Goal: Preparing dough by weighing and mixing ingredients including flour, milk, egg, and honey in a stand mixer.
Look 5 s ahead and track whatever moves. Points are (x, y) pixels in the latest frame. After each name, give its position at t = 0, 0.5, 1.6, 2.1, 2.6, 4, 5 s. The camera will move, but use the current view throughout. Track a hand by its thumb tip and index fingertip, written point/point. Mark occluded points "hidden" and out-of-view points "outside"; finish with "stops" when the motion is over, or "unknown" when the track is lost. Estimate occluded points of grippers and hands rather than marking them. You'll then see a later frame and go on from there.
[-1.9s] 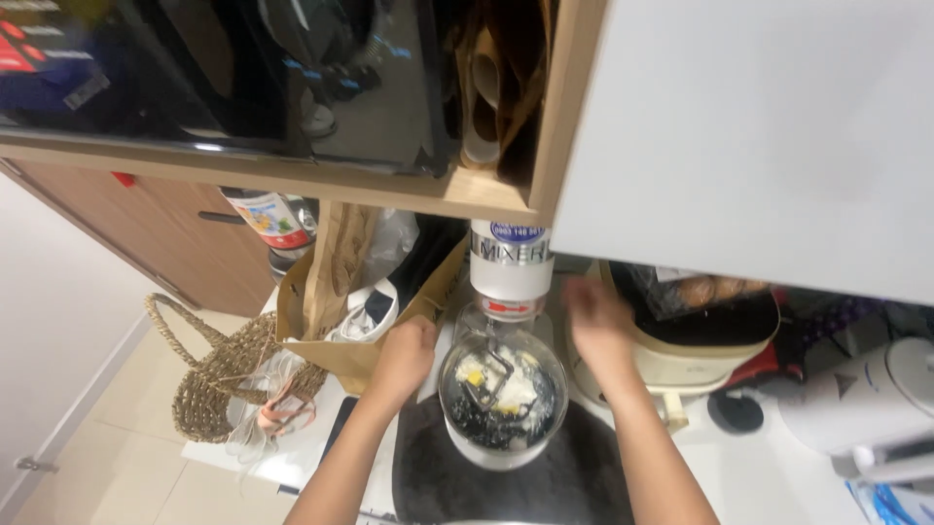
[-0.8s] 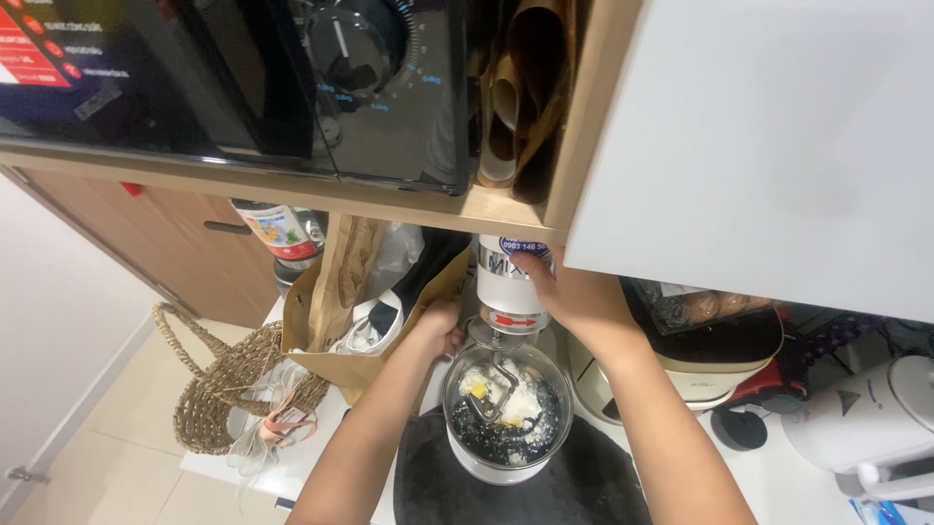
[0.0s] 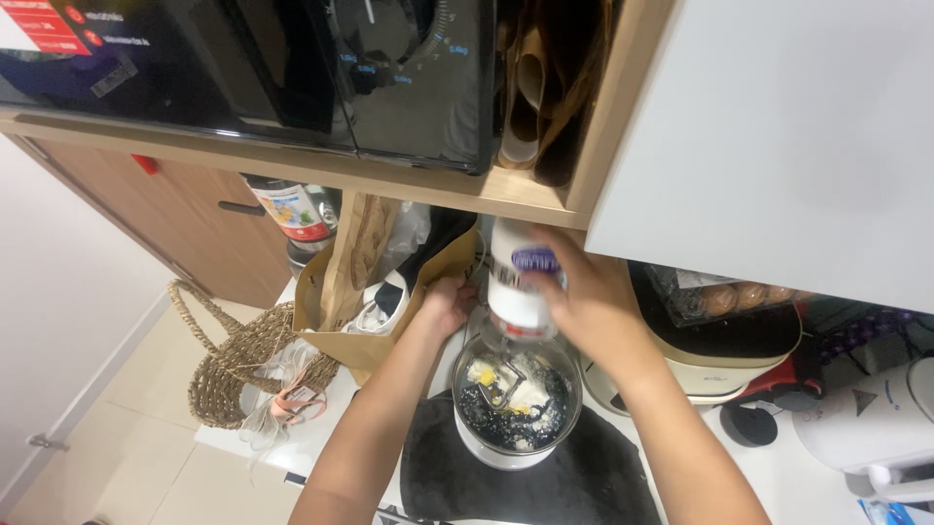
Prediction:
white tilt-head stand mixer: (524, 284) (527, 308) (676, 388) stops
blue and white milk pouch: (899, 512) (899, 512) (899, 512) (899, 512) (899, 512) outside outside
left hand: (461, 273)/(477, 278) (453, 287)/(466, 303) (434, 492)/(411, 475) unknown
right hand: (529, 274)/(534, 242) (514, 374)/(523, 329) (576, 310)/(553, 320) (636, 427)/(609, 407) outside outside outside

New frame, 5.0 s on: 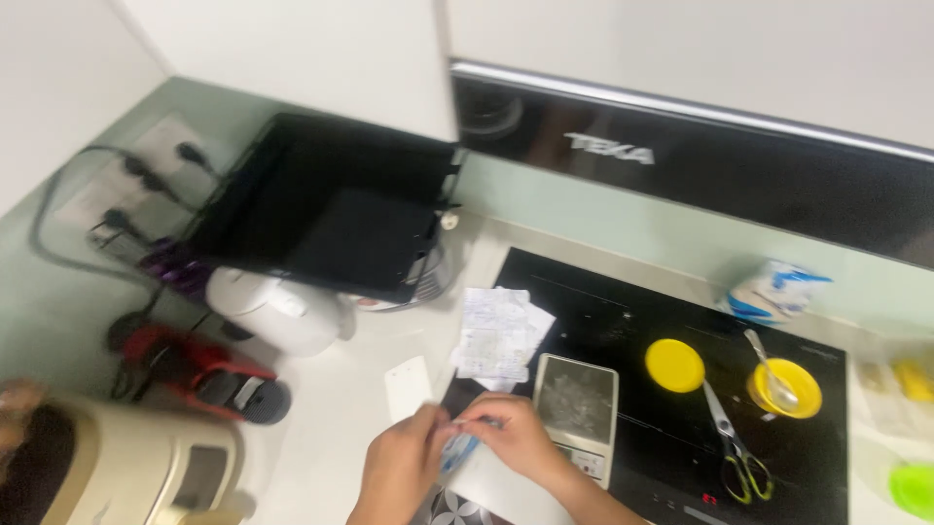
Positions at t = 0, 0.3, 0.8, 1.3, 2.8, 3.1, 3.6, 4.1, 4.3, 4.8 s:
blue and white milk pouch: (457, 449) (448, 454) (391, 446) (316, 477) hidden (310, 421) stops
blue and white milk pouch: (773, 293) (773, 293) (714, 275) (650, 255) (322, 437) (293, 449) (317, 424) (321, 439) (319, 456) (339, 430)
left hand: (452, 429)/(441, 415) (425, 442)/(422, 439) (358, 447)/(367, 431) (275, 477)/(275, 475) (314, 455)/(310, 427) (275, 496)/(244, 470) outside outside outside outside
right hand: (464, 428)/(461, 422) (686, 312)/(687, 302) unknown

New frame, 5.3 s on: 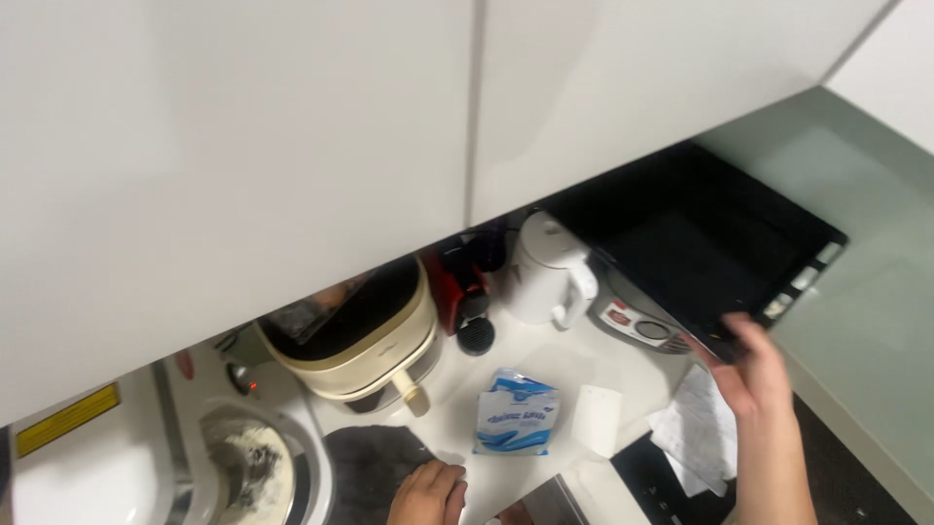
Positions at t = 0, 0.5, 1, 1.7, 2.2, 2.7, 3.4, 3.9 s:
blue and white milk pouch: (515, 420) (515, 420) (515, 420) (515, 420) (515, 420) (518, 425) (505, 430) (496, 464)
black baking tray: (693, 241) (734, 223) (757, 223) (695, 242) stops
lime green bag clip: hidden (699, 252) (640, 299) (550, 371) (522, 402) (560, 389) (545, 435) (501, 430)
left hand: (461, 489)/(460, 473) (515, 458)/(516, 447) (676, 254)/(684, 244) (547, 396)/(537, 392) (516, 420)/(509, 416) (541, 403)/(540, 390) (541, 451)/(540, 410) (496, 445)/(484, 420)
right hand: (756, 321)/(740, 317) (826, 290)/(807, 294) (859, 310)/(834, 308) (738, 342)/(738, 335) (765, 374)/(727, 374) (555, 414)/(558, 405) (540, 426)/(535, 421) (503, 440)/(494, 412)

